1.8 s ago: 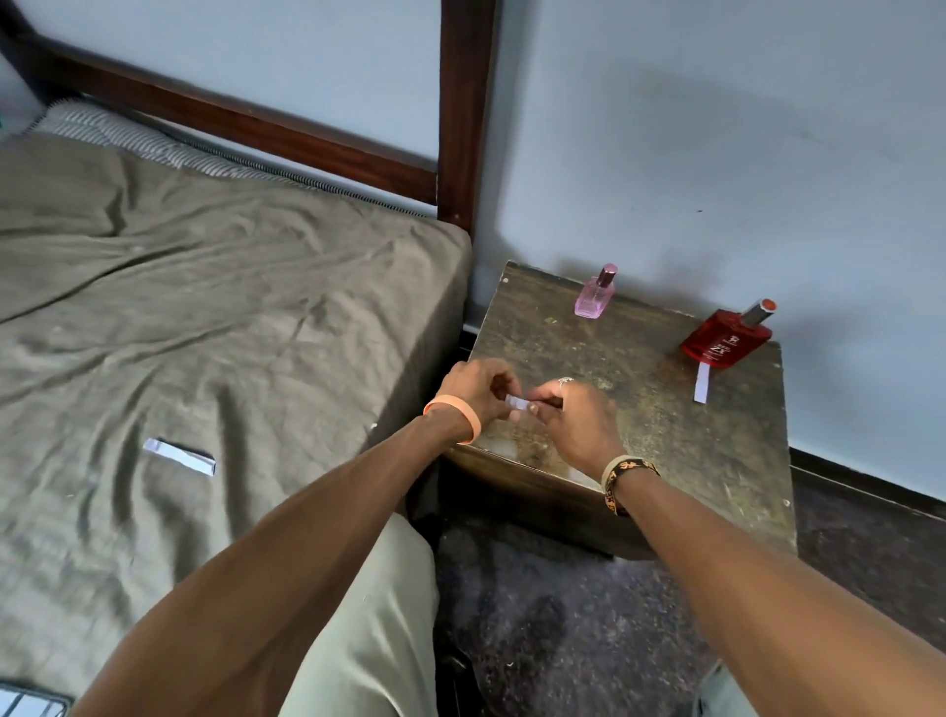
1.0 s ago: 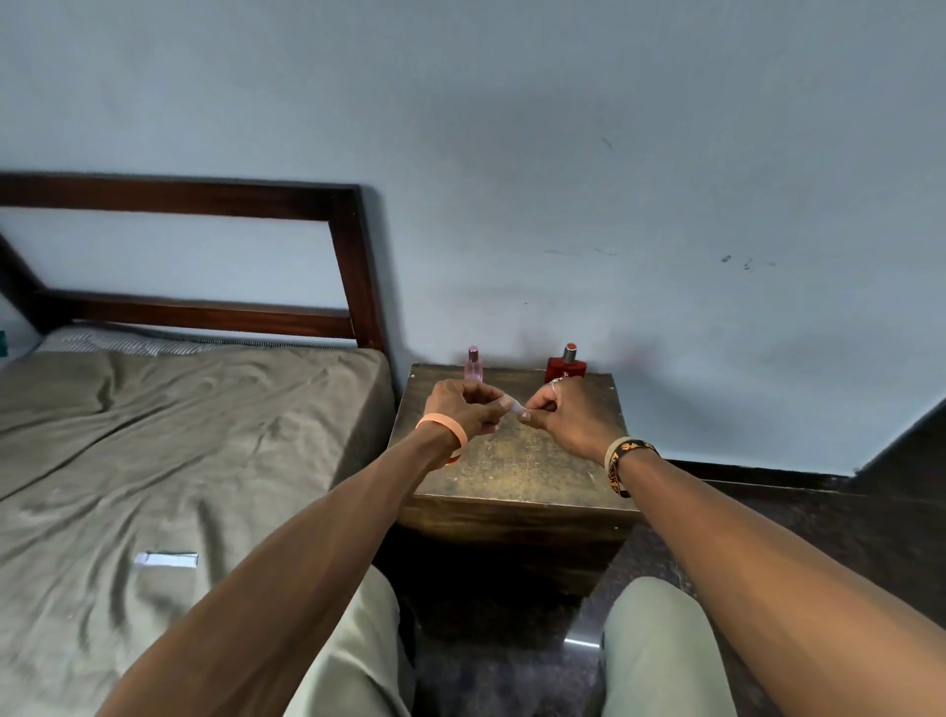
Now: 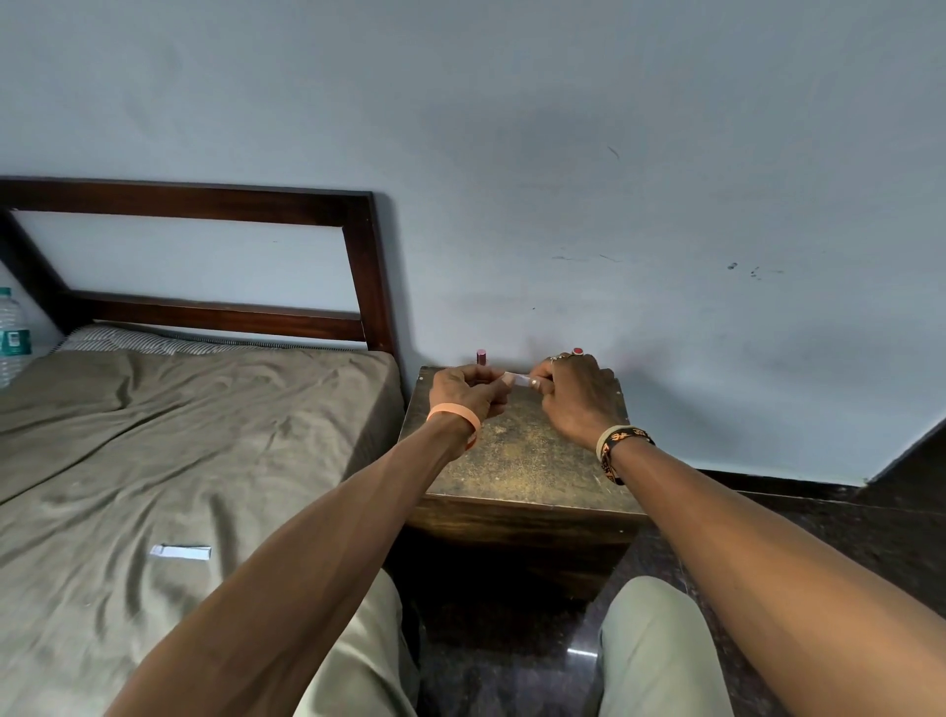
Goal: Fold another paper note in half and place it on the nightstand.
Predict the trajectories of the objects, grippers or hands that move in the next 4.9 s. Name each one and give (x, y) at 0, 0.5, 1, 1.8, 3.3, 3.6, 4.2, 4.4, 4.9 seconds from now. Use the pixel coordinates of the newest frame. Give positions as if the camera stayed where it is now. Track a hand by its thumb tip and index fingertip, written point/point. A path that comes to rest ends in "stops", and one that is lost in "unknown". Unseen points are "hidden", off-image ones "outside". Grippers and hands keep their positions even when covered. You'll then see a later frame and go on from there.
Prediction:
white paper strip: (522, 380) (518, 390) hidden hidden (450, 441) (481, 413) (500, 392) (501, 400) (487, 408)
white paper strip: (522, 380) (518, 390) hidden hidden (417, 477) stops
left hand: (511, 380)/(504, 381) (509, 391)/(506, 385) (508, 399)/(507, 394) (462, 427)/(468, 424) (429, 427)/(428, 435) (488, 420)/(481, 417) (477, 394)/(487, 365) (471, 410)/(466, 367) (492, 414)/(494, 421)
right hand: (548, 383)/(535, 391) (504, 390)/(517, 401) (508, 401)/(514, 409) (472, 422)/(474, 437) (448, 416)/(446, 419) (484, 390)/(480, 391) (524, 397)/(527, 374) (530, 401)/(531, 379) (505, 380)/(506, 389)

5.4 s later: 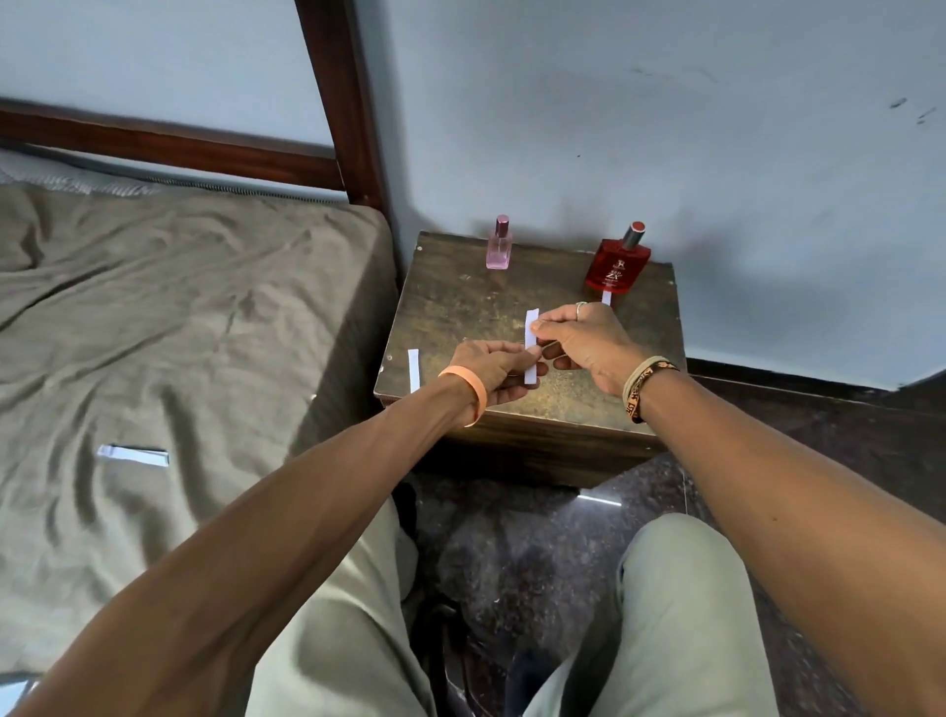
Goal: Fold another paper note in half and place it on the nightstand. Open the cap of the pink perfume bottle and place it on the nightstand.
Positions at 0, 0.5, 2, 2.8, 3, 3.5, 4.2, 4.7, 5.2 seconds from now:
white paper strip: (531, 344) (538, 365) stops
pink perfume bottle: (498, 251) (498, 251) (498, 251) (498, 251) (498, 251) (503, 257) (630, 277) (684, 358) (664, 390)
pink perfume cap: (503, 225) (503, 225) (503, 225) (503, 225) (503, 225) (505, 237) (648, 249) (706, 335) (682, 371)
left hand: (541, 353)/(532, 355) (532, 344)/(533, 340) (517, 339)/(519, 335) (472, 255)/(461, 239) (479, 258)/(473, 234) (499, 256)/(495, 243) (620, 280)/(622, 249) (680, 357)/(688, 340) (660, 396)/(671, 375)
right hand: (534, 328)/(534, 328) (538, 349)/(542, 355) (546, 352)/(547, 350) (497, 256)/(519, 235) (504, 254)/(525, 221) (498, 261)/(504, 248) (625, 281)/(637, 262) (679, 360)/(694, 355) (659, 389)/(668, 384)

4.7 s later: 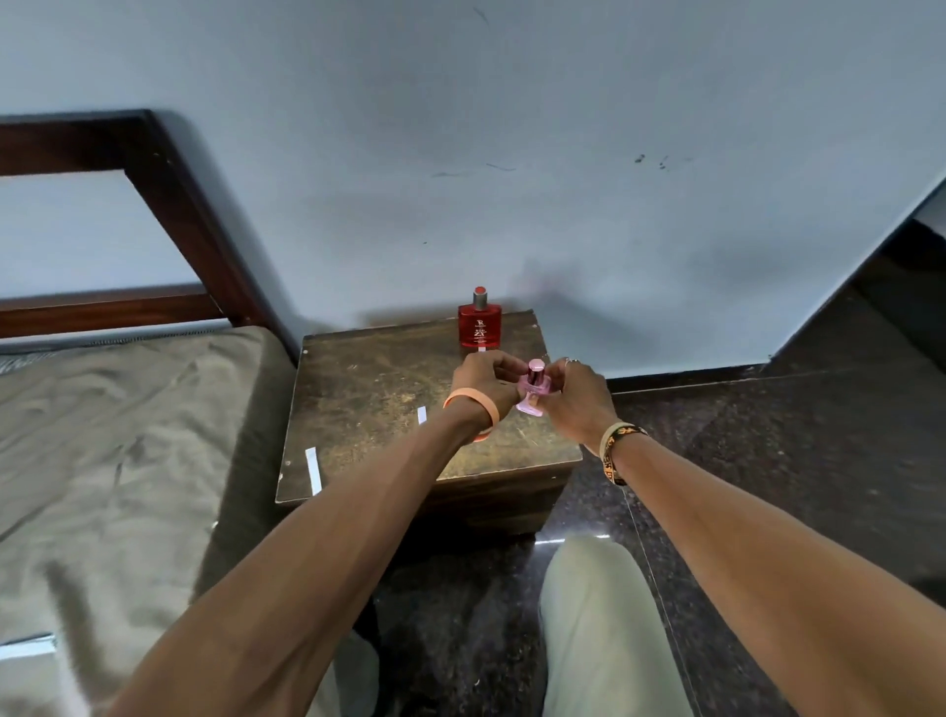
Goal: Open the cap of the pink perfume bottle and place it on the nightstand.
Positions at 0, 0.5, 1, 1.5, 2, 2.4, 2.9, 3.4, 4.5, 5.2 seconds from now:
pink perfume bottle: (532, 392) (534, 423) (537, 430) (540, 428) (539, 431) (540, 428) (540, 429) (541, 427) (540, 426) (533, 432)
pink perfume cap: (537, 370) (538, 402) stops
left hand: (523, 393)/(525, 377) (527, 430)/(532, 409) (530, 436)/(532, 416) (543, 423)/(540, 395) (548, 418)/(542, 404) (538, 421)/(543, 394) (536, 418)/(541, 397) (531, 418)/(543, 397) (528, 415)/(534, 392) (541, 420)/(540, 405)
right hand: (525, 395)/(537, 388) (527, 423)/(536, 416) (524, 428)/(539, 422) (531, 439)/(539, 419) (530, 430)/(536, 425) (530, 429)/(536, 425) (528, 432)/(537, 426) (529, 432)/(537, 428) (527, 435)/(534, 420) (537, 425)/(535, 401)

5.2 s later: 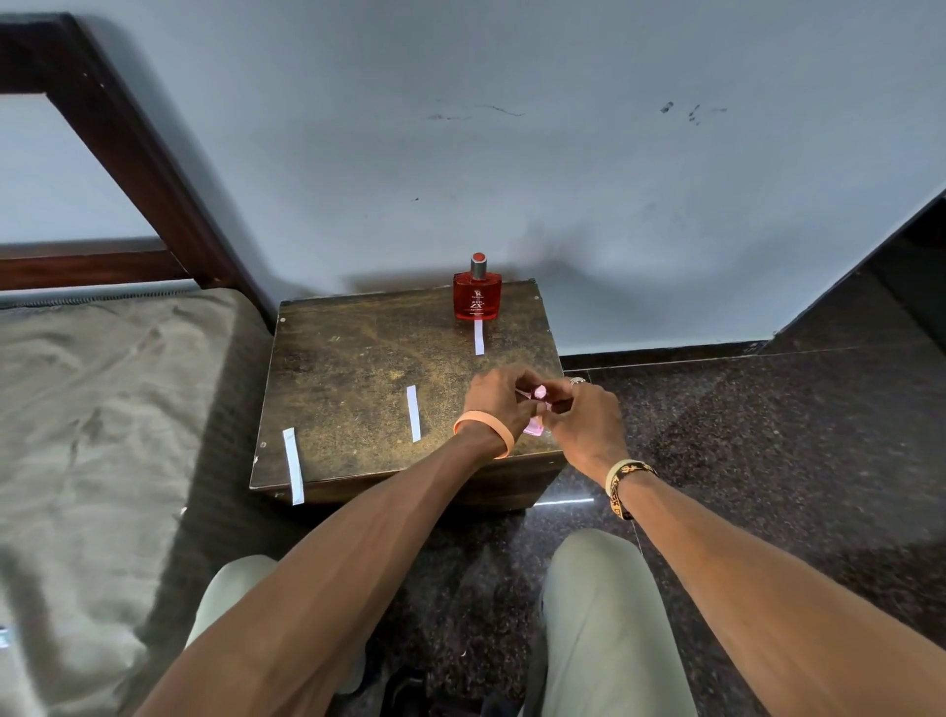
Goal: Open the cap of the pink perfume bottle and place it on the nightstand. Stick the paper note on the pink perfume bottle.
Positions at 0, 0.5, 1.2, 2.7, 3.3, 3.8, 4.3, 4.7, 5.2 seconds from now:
white paper strip: (414, 412) (414, 412) (414, 412) (414, 412) (414, 412) (414, 412) (416, 417) (414, 400) (412, 377)
pink perfume cap: (541, 393) (453, 342) (292, 382) (295, 394) stops
left hand: (543, 408)/(543, 391) (453, 361)/(455, 333) (292, 397)/(292, 376) (519, 384)/(529, 352) (489, 411)/(510, 369) (393, 376)/(399, 358) (417, 397)/(417, 391) (415, 385)/(408, 372) (404, 323)/(400, 329)
right hand: (538, 413)/(537, 386) (450, 353)/(449, 323) (296, 392)/(290, 377) (567, 363)/(570, 323) (576, 383)/(568, 356) (444, 369)/(431, 345) (439, 391)/(436, 357) (414, 391)/(424, 369) (407, 366)/(421, 325)

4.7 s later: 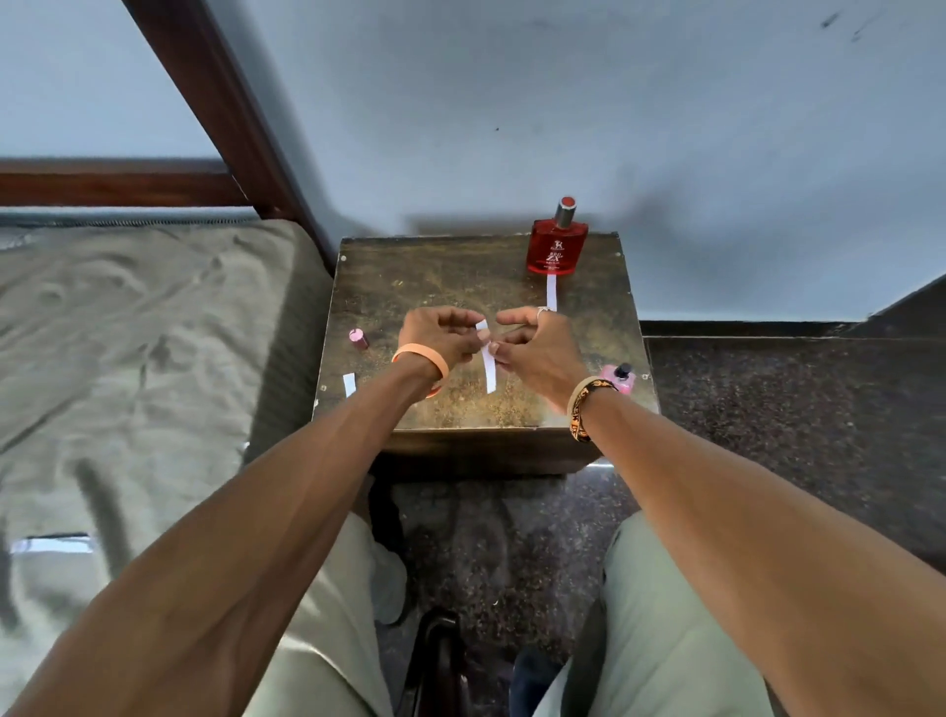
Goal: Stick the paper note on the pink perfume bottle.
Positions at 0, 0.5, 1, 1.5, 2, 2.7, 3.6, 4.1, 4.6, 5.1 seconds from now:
white paper strip: (488, 356) (520, 332) (484, 370) (555, 386) (602, 393) (559, 277) (575, 211) (571, 215) (588, 224) (581, 234)
pink perfume bottle: (616, 380) (616, 380) (616, 380) (616, 380) (618, 381) (670, 294) hidden (888, 432) (667, 360) (661, 333)
left hand: (488, 339)/(482, 325) (513, 270)/(506, 277) (484, 310)/(474, 316) (550, 353)/(546, 352) (599, 367)/(604, 372) (559, 245)/(558, 240) (578, 93)/(569, 96) (557, 105)/(562, 105) (610, 116)/(597, 114) (598, 144)/(593, 138)
right hand: (488, 347)/(499, 323) (514, 322)/(529, 275) (481, 392)/(499, 319) (632, 373)/(648, 319) (606, 398)/(616, 371) (674, 254)/(662, 233) unknown

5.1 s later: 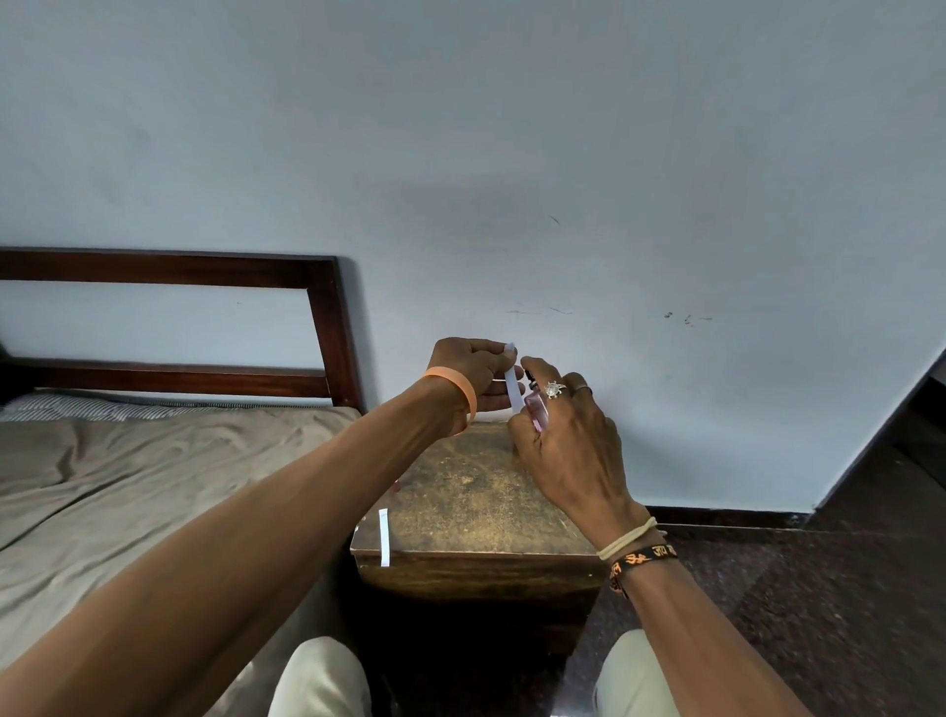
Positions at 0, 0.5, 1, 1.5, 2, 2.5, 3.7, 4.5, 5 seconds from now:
white paper strip: (513, 383) (509, 392) (508, 397) (497, 430) (533, 531) (556, 503) (563, 505) (378, 481) (369, 493)
pink perfume bottle: (537, 409) (535, 437) (529, 416) (548, 455) (551, 506) (575, 489) (587, 495) (576, 501) (576, 501)
left hand: (516, 359)/(517, 358) (508, 360)/(508, 361) (508, 387)/(510, 382) (491, 401)/(496, 401) (530, 513)/(534, 508) (552, 489)/(560, 485) (562, 494)/(569, 489) (374, 472)/(379, 465) (365, 482)/(370, 478)
right hand: (518, 406)/(526, 358) (517, 435)/(522, 384) (514, 413)/(518, 375) (527, 453)/(550, 415) (532, 496)/(539, 487) (561, 479)/(568, 469) (565, 491)/(580, 484) (444, 469)/(445, 450) (394, 489)/(387, 467)

